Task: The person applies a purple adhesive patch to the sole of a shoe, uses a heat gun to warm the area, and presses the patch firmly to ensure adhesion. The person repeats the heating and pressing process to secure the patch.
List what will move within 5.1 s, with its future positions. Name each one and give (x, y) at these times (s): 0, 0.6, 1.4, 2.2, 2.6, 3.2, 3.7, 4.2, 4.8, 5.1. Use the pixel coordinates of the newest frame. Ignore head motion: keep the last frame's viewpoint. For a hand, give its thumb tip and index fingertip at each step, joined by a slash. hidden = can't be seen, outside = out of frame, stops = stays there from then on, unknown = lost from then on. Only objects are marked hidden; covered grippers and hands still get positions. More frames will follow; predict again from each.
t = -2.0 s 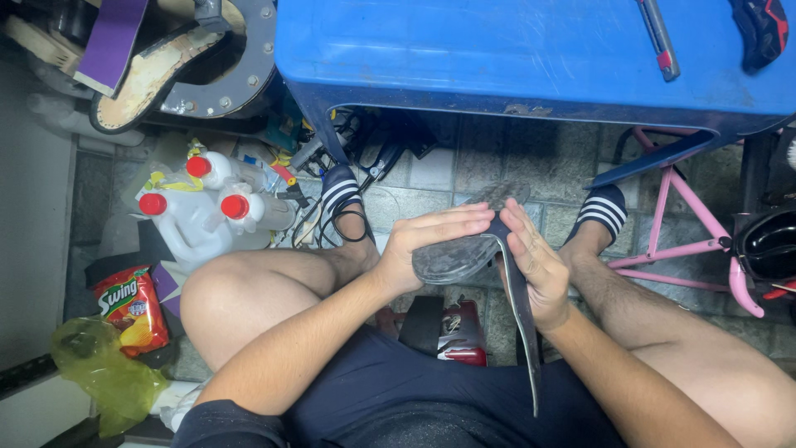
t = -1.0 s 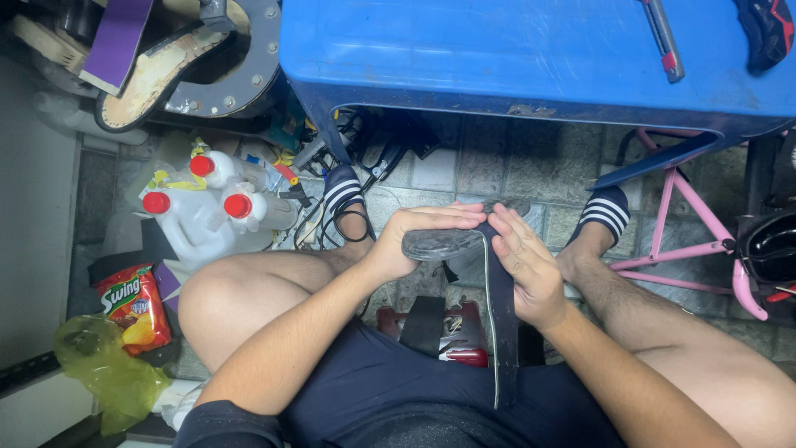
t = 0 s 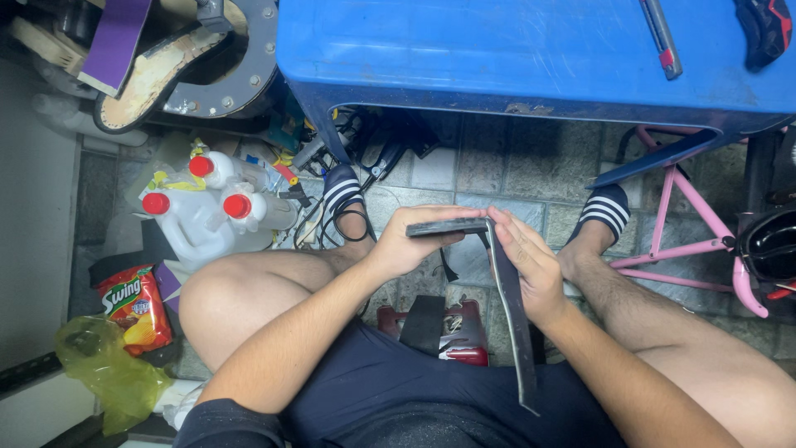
dark shoe sole with attached purple strip: (453, 228) (454, 231) (441, 261) (466, 255) (461, 264) (478, 236) (468, 201) (494, 241) (463, 253) (460, 247)
left hand: (461, 239)/(478, 212) (455, 218)/(453, 201) (454, 203)/(449, 188) (479, 250)/(481, 201) (485, 242)/(480, 209) (463, 247)/(459, 211) (455, 250)/(457, 208) (455, 222)/(419, 179) (457, 250)/(462, 215) (449, 248)/(456, 216)
right hand: (489, 254)/(493, 221) (496, 249)/(498, 228) (490, 271)/(483, 250) (475, 278)/(507, 221) (469, 284)/(500, 226) (526, 245)/(547, 195) (496, 245)/(476, 224) (492, 263)/(484, 242) (478, 270)/(474, 242) (481, 256)/(485, 224)

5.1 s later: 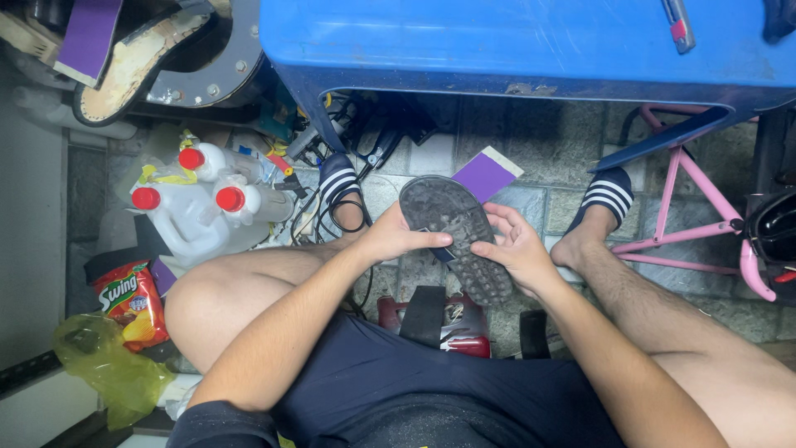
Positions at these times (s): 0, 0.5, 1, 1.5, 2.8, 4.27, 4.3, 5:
dark shoe sole with attached purple strip: (456, 238) (448, 231) (396, 217) (315, 215) (326, 188) (389, 183) stops
blue heat gun: (396, 123) (396, 123) (396, 123) (396, 123) (452, 135) (532, 202) stops
left hand: (445, 239)/(451, 206) (439, 220)/(427, 180) (393, 200)/(385, 185) (318, 174)/(303, 154) (330, 160)/(313, 116) (387, 174)/(399, 158) (386, 176)/(400, 159) (393, 177)/(402, 150)
right hand: (477, 246)/(482, 213) (468, 232)/(471, 203) (457, 234)/(457, 214) (449, 210)/(453, 205) (470, 166)/(493, 176) (532, 239)/(545, 226) (533, 238)/(547, 226) (526, 240)/(542, 222)

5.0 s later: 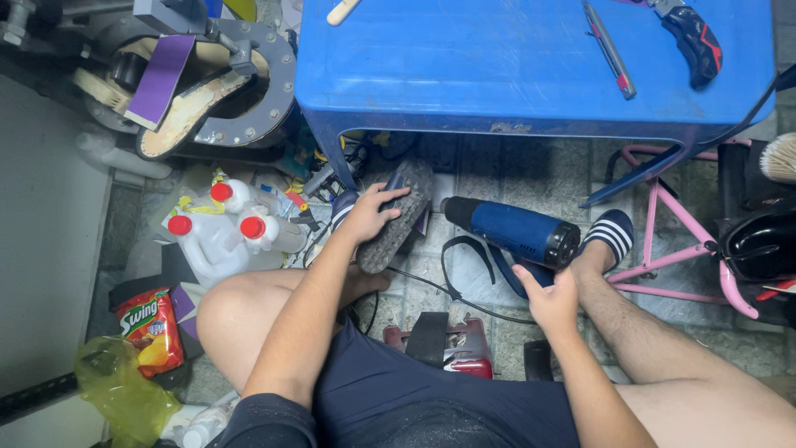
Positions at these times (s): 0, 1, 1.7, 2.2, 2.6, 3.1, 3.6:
blue heat gun: (515, 231) (482, 243) (497, 233) (502, 229) (490, 236) (490, 235) (497, 231)
left hand: (400, 214)/(408, 190) (400, 222)/(408, 182) (401, 219)/(381, 155) (404, 221)/(378, 161) (404, 221)/(381, 162) stops
right hand: (517, 268)/(531, 253) (495, 280)/(506, 261) (504, 271)/(527, 245) (505, 268)/(530, 244) (500, 273)/(520, 245) (499, 273)/(521, 245) (502, 270)/(527, 243)

